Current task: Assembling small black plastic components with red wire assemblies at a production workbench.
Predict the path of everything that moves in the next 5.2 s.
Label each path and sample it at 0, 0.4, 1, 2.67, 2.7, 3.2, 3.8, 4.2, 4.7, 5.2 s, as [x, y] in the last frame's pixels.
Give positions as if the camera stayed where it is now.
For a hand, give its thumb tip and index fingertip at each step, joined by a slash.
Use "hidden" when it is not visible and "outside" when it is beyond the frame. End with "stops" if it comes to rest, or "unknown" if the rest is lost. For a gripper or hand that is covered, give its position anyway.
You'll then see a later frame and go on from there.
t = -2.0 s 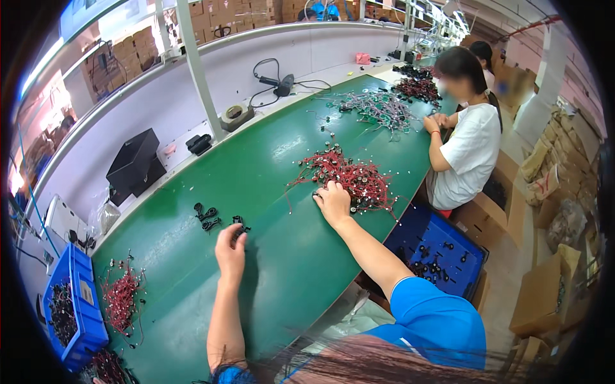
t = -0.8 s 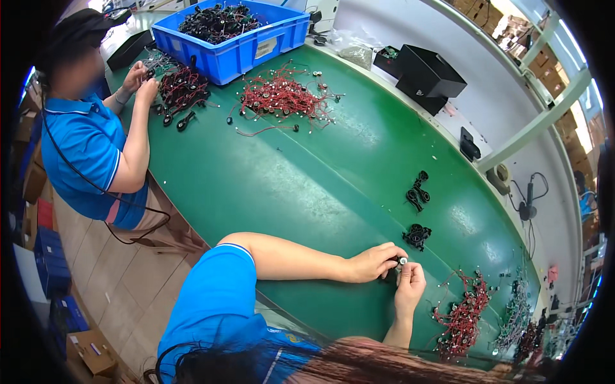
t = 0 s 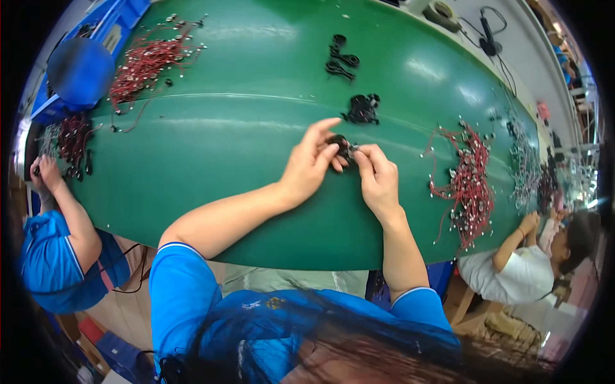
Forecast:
black plastic ring housing: hidden hidden hidden [338, 90] [339, 88] [336, 158] [344, 172] [344, 174] [344, 173] [346, 153]
red wire with small round part: hidden hidden hidden hidden hidden hidden hidden hidden [499, 156] [369, 148]
left hand: [334, 149]/[344, 128] [337, 154]/[344, 138] [340, 161]/[345, 145] [346, 100]/[341, 89] [344, 100]/[340, 88] [337, 159]/[347, 144] [345, 169]/[356, 157] [346, 171]/[357, 159] [347, 169]/[357, 156] [341, 154]/[350, 135]
right hand: [359, 156]/[355, 155] [352, 162]/[349, 165] [350, 164]/[350, 172] [456, 175]/[459, 171] [454, 173]/[456, 169] [454, 153]/[458, 153] [458, 164]/[460, 159] [444, 173]/[447, 169] [486, 164]/[488, 163] [372, 164]/[373, 164]

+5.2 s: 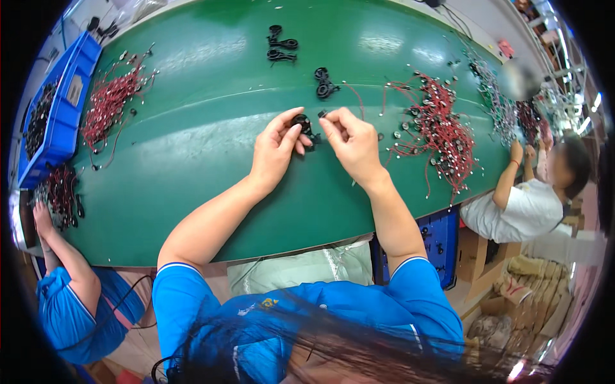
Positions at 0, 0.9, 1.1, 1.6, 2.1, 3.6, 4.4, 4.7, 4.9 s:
black plastic ring housing: [303, 126] [311, 133] [308, 128] [303, 134] [398, 187] hidden hidden hidden hidden
black plastic ring housing: [321, 75] [321, 75] [321, 75] [321, 75] [321, 75] [300, 134] [294, 133] [294, 129] [295, 128]
red wire with small round part: [322, 114] [316, 139] [313, 134] [308, 141] [388, 181] hidden hidden hidden hidden
red wire with small round part: [363, 109] [363, 109] [363, 109] [363, 109] [363, 109] [301, 120] [297, 127] stops
left hand: [298, 128]/[302, 109] [308, 141]/[313, 121] [308, 138]/[311, 119] [304, 137]/[306, 127] [318, 126]/[317, 105] [291, 131]/[299, 123] [293, 132]/[299, 119] [297, 136]/[303, 120] [297, 135]/[301, 118]
right hand: [330, 128]/[330, 128] [321, 144]/[320, 141] [317, 143]/[318, 141] [313, 148]/[319, 144] [407, 198]/[408, 182] [309, 130]/[313, 124] [307, 137]/[307, 137] stops

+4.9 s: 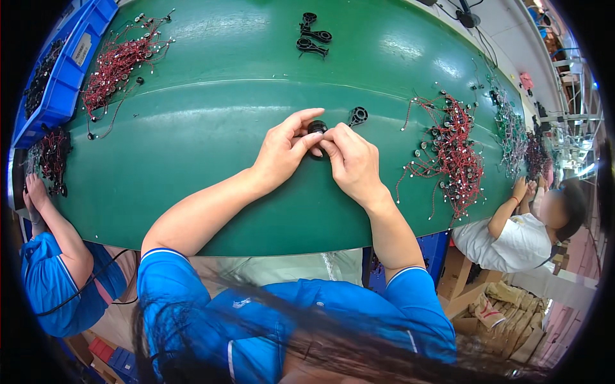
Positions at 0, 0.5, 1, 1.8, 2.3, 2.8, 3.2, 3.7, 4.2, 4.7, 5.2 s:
black plastic ring housing: [317, 129] [316, 128] [320, 127] [311, 127] [312, 122] [330, 131] [410, 219] [427, 241] hidden hidden hidden
black plastic ring housing: [358, 116] [358, 116] [358, 116] [358, 116] [358, 116] [358, 116] [358, 116] [358, 116] [358, 116] [358, 116] [340, 119]
left hand: [317, 136]/[324, 118] [315, 136]/[322, 120] [318, 135]/[323, 117] [313, 131]/[316, 119] [315, 124]/[319, 115] [322, 125]/[326, 116] [306, 112]/[310, 104] [312, 125]/[317, 118] [313, 125]/[317, 118] [313, 120]/[319, 113] [344, 117]/[348, 103]
right hand: [326, 143]/[326, 143] [326, 143]/[327, 143] [331, 138]/[329, 137] [325, 143]/[326, 140] [329, 137]/[330, 133] [328, 138]/[330, 119] [414, 230]/[418, 215] [440, 241]/[438, 234] [442, 237]/[445, 228] [417, 154]/[421, 154] [402, 136]/[407, 133]

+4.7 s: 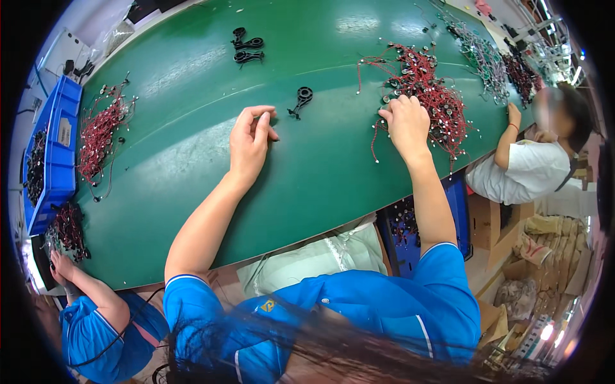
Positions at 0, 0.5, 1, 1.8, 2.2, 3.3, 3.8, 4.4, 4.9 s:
black plastic ring housing: [304, 97] [288, 106] [271, 115] [279, 117] [280, 125] [285, 120] [286, 123] [295, 117] [294, 116]
red wire with small round part: hidden [344, 90] [276, 111] [285, 122] [287, 129] hidden hidden hidden hidden
left hand: [268, 118]/[272, 110] [299, 104]/[298, 91] [270, 120]/[269, 112] [274, 125]/[277, 113] [284, 134]/[282, 117] [285, 125]/[290, 114] [287, 130]/[291, 121] [296, 126]/[301, 114] [304, 105]/[308, 101]
right hand: [386, 111]/[391, 110] [351, 97]/[354, 93] [284, 112]/[284, 111] [293, 128]/[296, 127] [293, 132]/[298, 130] [299, 130]/[303, 129] [302, 128]/[303, 126] [318, 125]/[315, 125] [314, 115]/[314, 117]

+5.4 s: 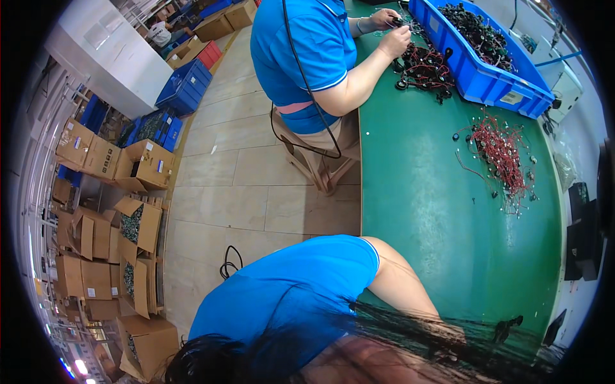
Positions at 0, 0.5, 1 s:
left hand: [456, 343]/[459, 343] [440, 357]/[442, 356] [440, 356]/[440, 357]

